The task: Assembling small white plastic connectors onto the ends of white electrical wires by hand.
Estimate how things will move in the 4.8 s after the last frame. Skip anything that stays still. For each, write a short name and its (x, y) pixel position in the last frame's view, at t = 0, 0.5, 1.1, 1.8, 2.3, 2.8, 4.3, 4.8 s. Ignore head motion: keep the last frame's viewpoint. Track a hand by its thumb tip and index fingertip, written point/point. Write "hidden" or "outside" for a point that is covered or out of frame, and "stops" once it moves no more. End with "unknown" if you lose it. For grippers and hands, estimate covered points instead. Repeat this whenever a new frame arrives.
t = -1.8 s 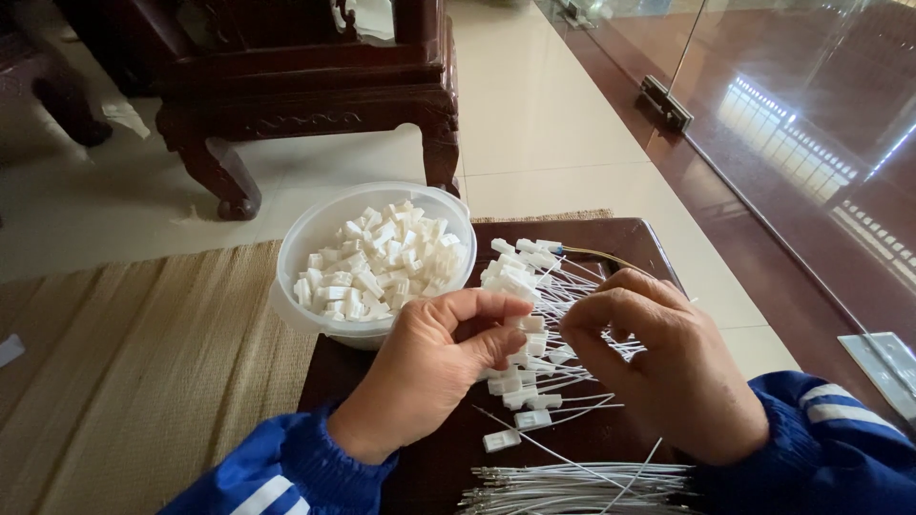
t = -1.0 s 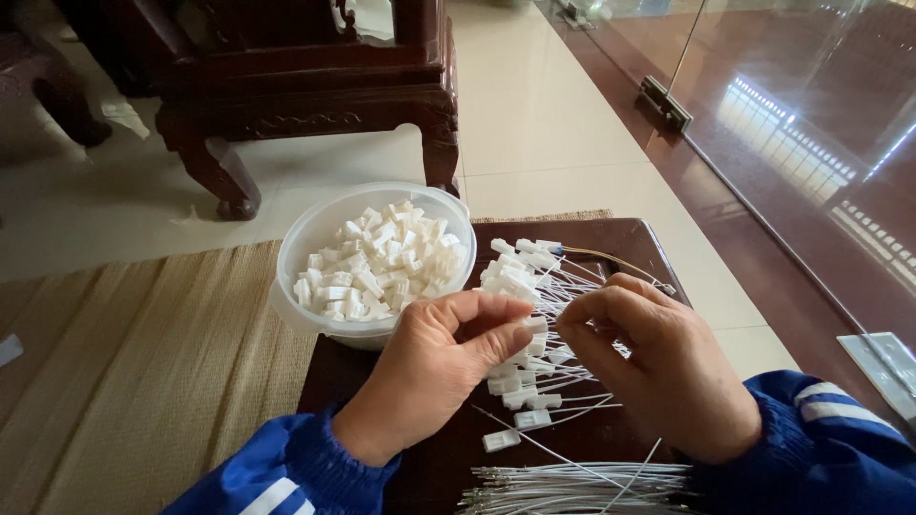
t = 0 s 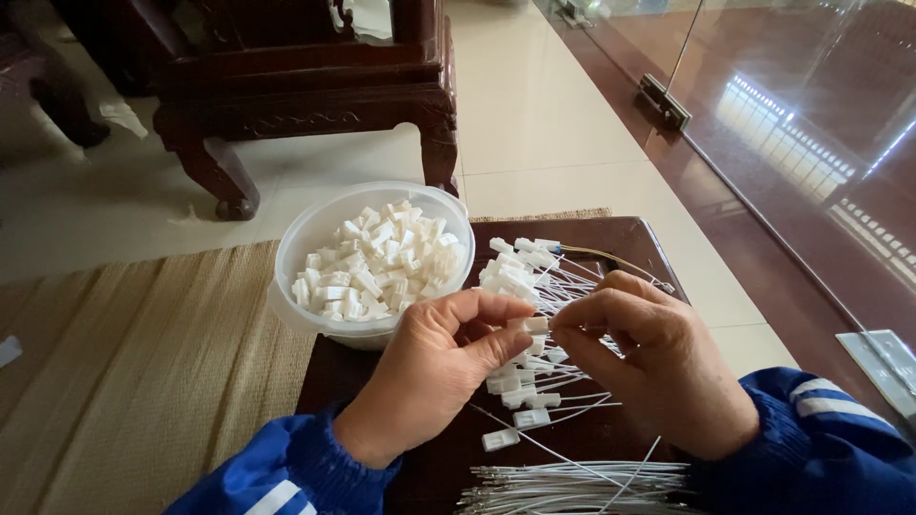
white plastic connector: (535, 325) (530, 321) (534, 323) (533, 304) (530, 334) hidden hidden hidden
white wire with metal terminal: (552, 326) (552, 324) (553, 323) (558, 308) (562, 339) hidden hidden hidden
white plastic connector: hidden hidden hidden hidden hidden hidden (516, 292) (522, 318)
white wire with metal terminal: (558, 455) (558, 455) (558, 455) (558, 455) (558, 455) (533, 444) (564, 284) (559, 322)
left hand: (531, 334)/(537, 316) (527, 330)/(532, 308) (531, 333)/(536, 312) (445, 261)/(446, 221) (423, 269)/(438, 258) (407, 290)/(407, 271) (529, 297)/(529, 289) (510, 307)/(516, 301)
right hand: (558, 336)/(558, 334) (565, 329)/(571, 339) (562, 332)/(566, 332) (561, 318)/(560, 310) (549, 345)/(560, 350) (557, 486)/(577, 475) (582, 315)/(558, 287) (567, 323)/(564, 327)

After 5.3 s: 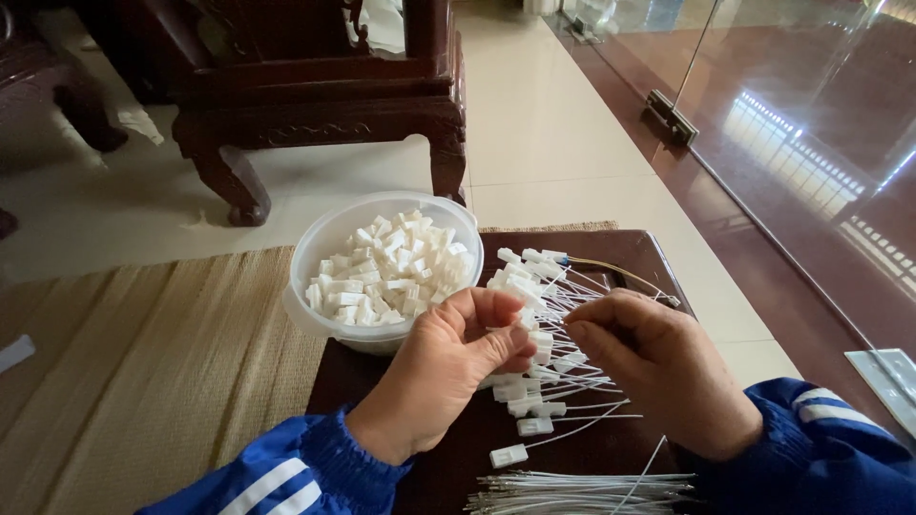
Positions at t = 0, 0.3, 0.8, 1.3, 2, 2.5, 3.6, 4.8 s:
white plastic connector: (524, 320) (532, 332) (525, 325) (528, 329) (535, 327) (537, 332) (532, 369) hidden
white wire with metal terminal: (564, 328) (559, 335) (557, 334) (557, 334) (560, 327) (563, 336) (575, 376) hidden
left hand: (526, 331)/(522, 313) (526, 337)/(531, 317) (517, 327)/(527, 309) (521, 330)/(533, 314) (521, 330)/(525, 315) (529, 335)/(531, 318) (396, 260)/(436, 244) (440, 236)/(444, 254)
right hand: (571, 332)/(571, 335) (567, 339)/(566, 338) (566, 338)/(575, 339) (564, 340)/(572, 338) (566, 334)/(569, 324) (563, 342)/(569, 340) (541, 390)/(552, 375) (563, 513)/(575, 506)

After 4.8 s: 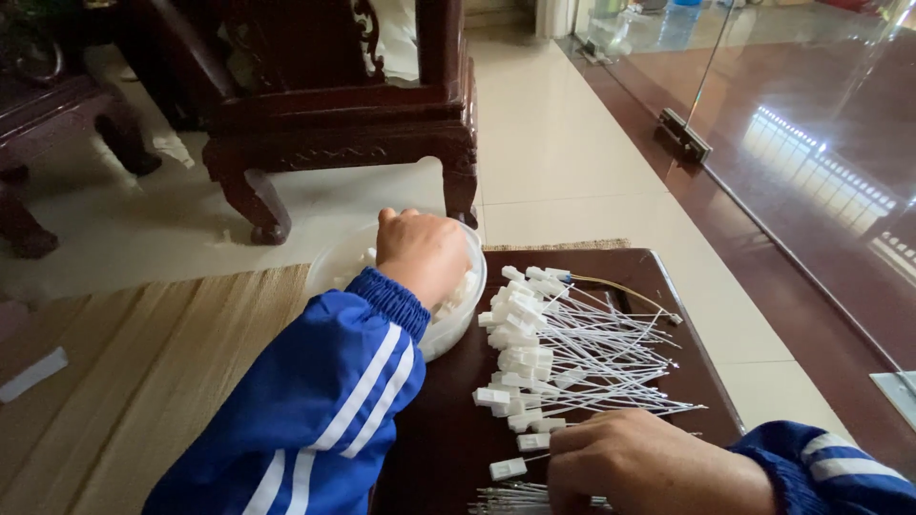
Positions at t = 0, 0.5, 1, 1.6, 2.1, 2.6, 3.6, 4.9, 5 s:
white wire with metal terminal: hidden (538, 453) (549, 372) (570, 316) (557, 333) (546, 349) (543, 344) stops
left hand: (448, 254)/(451, 271) (438, 272)/(455, 279) (439, 249)/(451, 249) (539, 330)/(550, 317) (513, 334)/(524, 315) (509, 327)/(516, 316) (508, 321)/(507, 330) stops
right hand: outside (550, 458)/(528, 443) (564, 373)/(550, 373) (580, 325)/(577, 319) (569, 340)/(565, 342) (557, 356)/(557, 352) (549, 351)/(558, 353) (552, 347)/(556, 347) (539, 353)/(547, 351)

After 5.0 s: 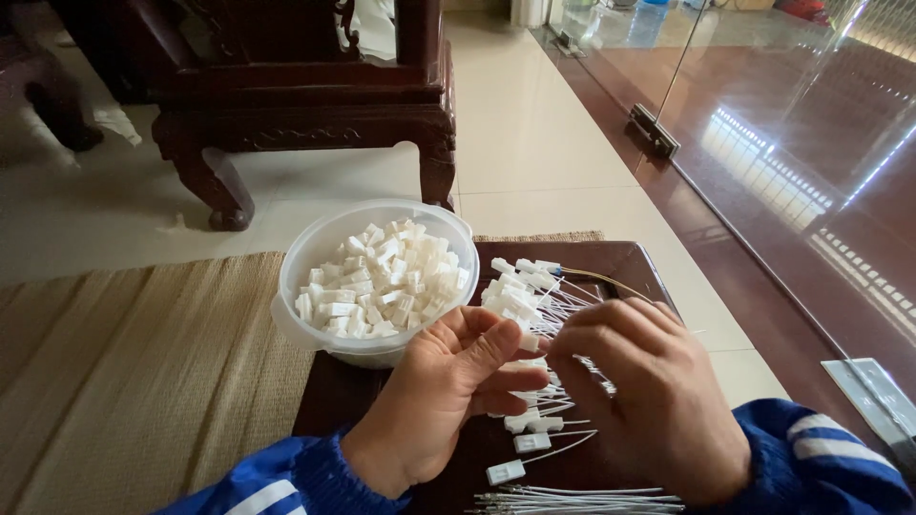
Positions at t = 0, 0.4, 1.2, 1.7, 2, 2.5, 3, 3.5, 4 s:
white plastic connector: hidden hidden hidden hidden hidden hidden (431, 220) (524, 300) (505, 312)
white wire with metal terminal: hidden hidden hidden hidden hidden hidden (507, 458) (518, 459) (559, 330)
left hand: (512, 325)/(505, 333) (512, 324)/(500, 330) (530, 332)/(519, 315) (410, 285)/(411, 267) (415, 303)/(410, 275) (406, 282)/(406, 285) (434, 234)/(429, 224) (513, 309)/(533, 286) (505, 323)/(521, 299)
right hand: (547, 356)/(554, 353) (546, 360)/(546, 345) (551, 339)/(558, 333) (535, 367)/(538, 349) (530, 491)/(557, 476) (537, 496)/(561, 495) (524, 466)/(543, 468) (528, 471)/(545, 478) (567, 342)/(560, 340)

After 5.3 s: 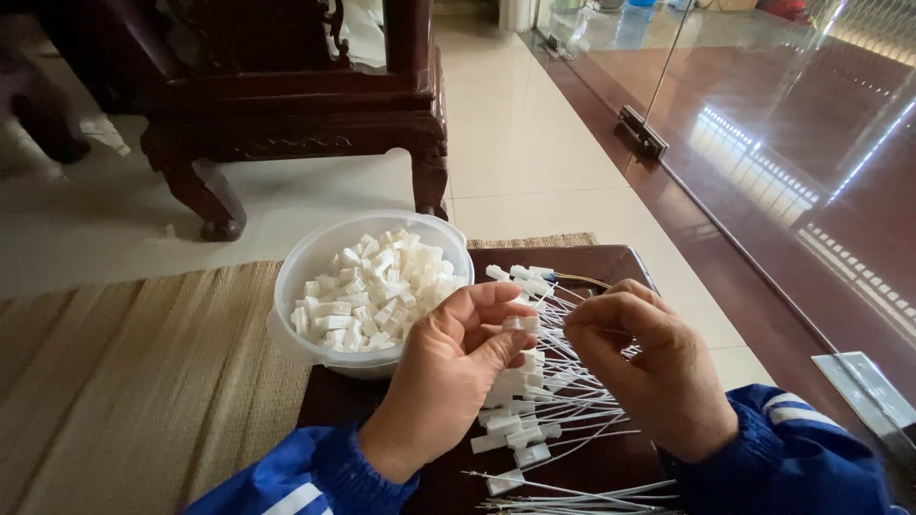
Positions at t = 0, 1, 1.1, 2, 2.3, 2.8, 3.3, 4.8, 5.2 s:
white wire with metal terminal: hidden hidden hidden hidden hidden hidden hidden (512, 393) (563, 336)
left hand: (531, 334)/(526, 301) (534, 344)/(527, 305) (532, 344)/(525, 304) (535, 345)/(527, 314) (532, 344)/(527, 300) (411, 314)/(411, 296) (413, 317)/(395, 327) (403, 269)/(437, 275) (512, 314)/(536, 285)
right hand: (572, 331)/(571, 332) (558, 340)/(558, 339) (553, 347)/(553, 343) (554, 344)/(558, 345) (559, 339)/(558, 340) (536, 356)/(535, 333) (544, 478)/(568, 483) (540, 395)/(529, 390) (575, 346)/(566, 336)

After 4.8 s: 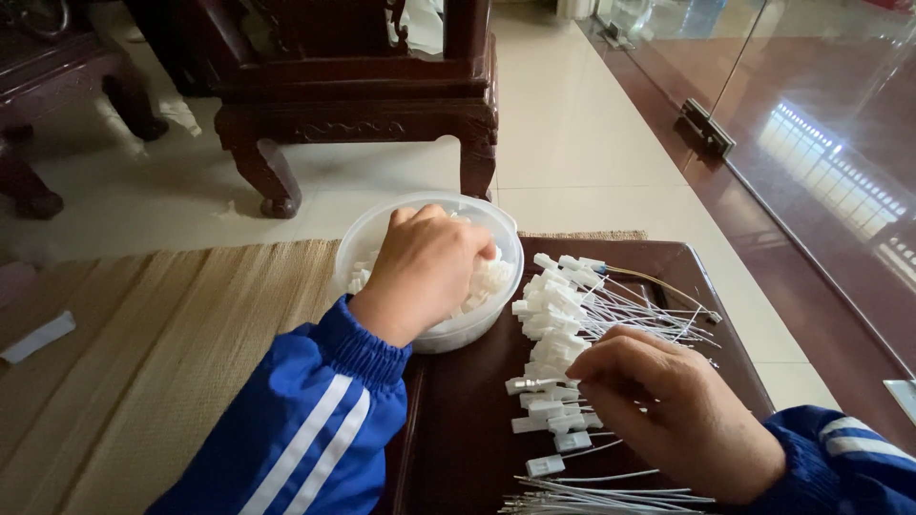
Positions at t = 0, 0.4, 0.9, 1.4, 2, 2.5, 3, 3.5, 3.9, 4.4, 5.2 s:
white plastic connector: hidden (570, 305) (575, 327) (569, 316) (576, 328) (573, 326) (579, 331) (579, 330) (582, 324) (574, 317) (573, 318)
white wire with metal terminal: (558, 382) (615, 329) (611, 329) (612, 330) (603, 336) (606, 333) (600, 338) (600, 339) (606, 330) stops
left hand: (455, 253)/(487, 262) (566, 302)/(591, 275) (564, 316)/(580, 317) (557, 306)/(568, 309) (566, 311)/(576, 328) (562, 306)/(573, 324) (568, 316)/(576, 324) (568, 314)/(577, 321) (572, 325)/(588, 314) (561, 314)/(577, 316) (562, 314)/(579, 314)
right hand: (586, 386)/(576, 380) (627, 341)/(619, 330) (622, 341)/(615, 330) (622, 340)/(622, 344) (617, 344)/(617, 341) (619, 340)/(619, 344) (612, 343)/(614, 346) (610, 344)/(613, 346) (616, 340)/(612, 338) (623, 339)/(623, 345) (620, 333)/(622, 340)

